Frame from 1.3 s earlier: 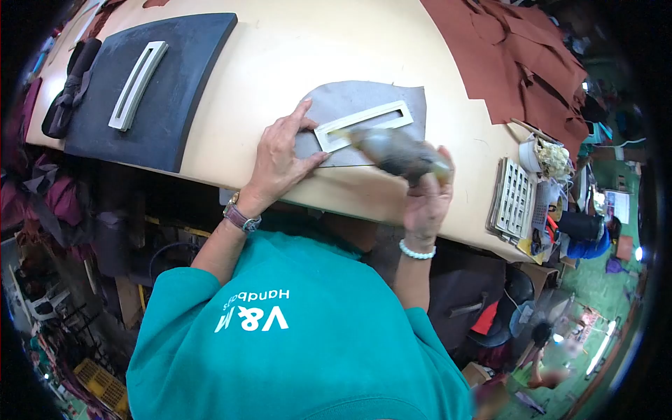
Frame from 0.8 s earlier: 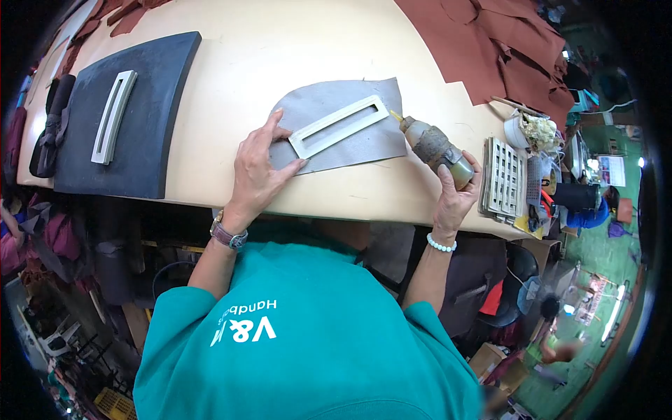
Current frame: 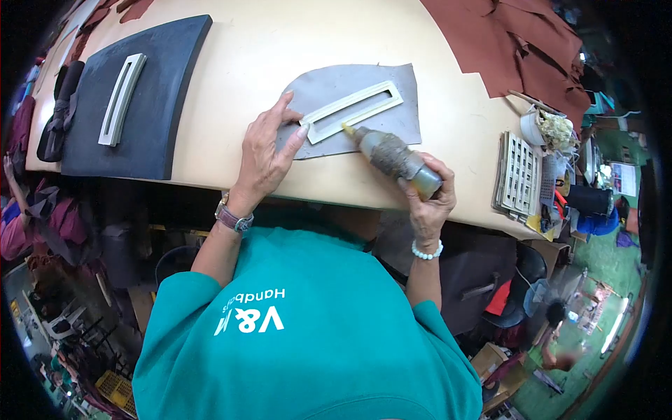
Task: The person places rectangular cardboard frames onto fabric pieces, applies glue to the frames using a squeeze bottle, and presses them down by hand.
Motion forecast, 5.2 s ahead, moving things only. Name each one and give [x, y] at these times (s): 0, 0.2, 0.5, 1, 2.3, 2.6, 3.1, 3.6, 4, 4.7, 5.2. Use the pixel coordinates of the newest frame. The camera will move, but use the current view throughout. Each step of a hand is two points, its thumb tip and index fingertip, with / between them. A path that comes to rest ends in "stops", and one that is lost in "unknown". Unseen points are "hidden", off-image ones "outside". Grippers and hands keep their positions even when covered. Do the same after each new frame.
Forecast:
glue squeeze bottle with yellow nozzle: [396, 160] [363, 173] [457, 125] [438, 93] [438, 93] [438, 93] [438, 94] [461, 108] [439, 114] [410, 125] [432, 134]
left hand: [305, 130]/[290, 92] [295, 124]/[289, 93] [297, 132]/[290, 91] [302, 138]/[292, 93] [298, 138]/[290, 96] [301, 137]/[291, 97] [308, 146]/[294, 95] stops
right hand: [398, 181]/[423, 160] [367, 191]/[390, 167] [469, 149]/[468, 133] [401, 90]/[407, 84] [549, 163]/[548, 163] [543, 162]/[542, 163] [444, 108]/[462, 103] [466, 127]/[489, 119] [447, 126]/[472, 119] [413, 142]/[444, 125] [456, 148]/[462, 135]

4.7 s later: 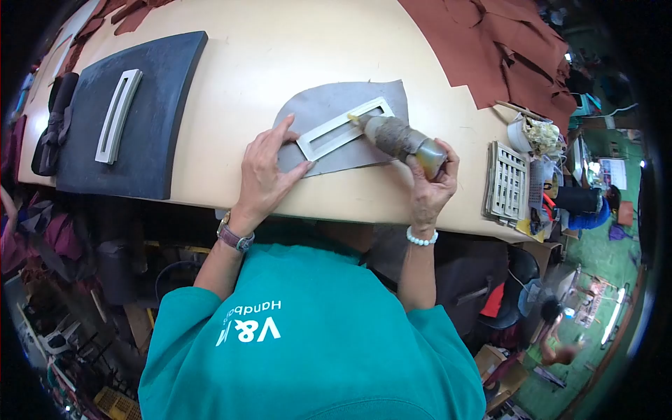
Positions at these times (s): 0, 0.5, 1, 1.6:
glue squeeze bottle with yellow nozzle: [402, 143] [423, 150] [436, 146] [393, 165]
left hand: [304, 165]/[292, 114] [306, 164]/[289, 113] [306, 164]/[292, 114] [297, 151]/[288, 114]
right hand: [405, 159]/[435, 141] [446, 163]/[451, 150] [449, 158]/[462, 153] [418, 177]/[417, 158]

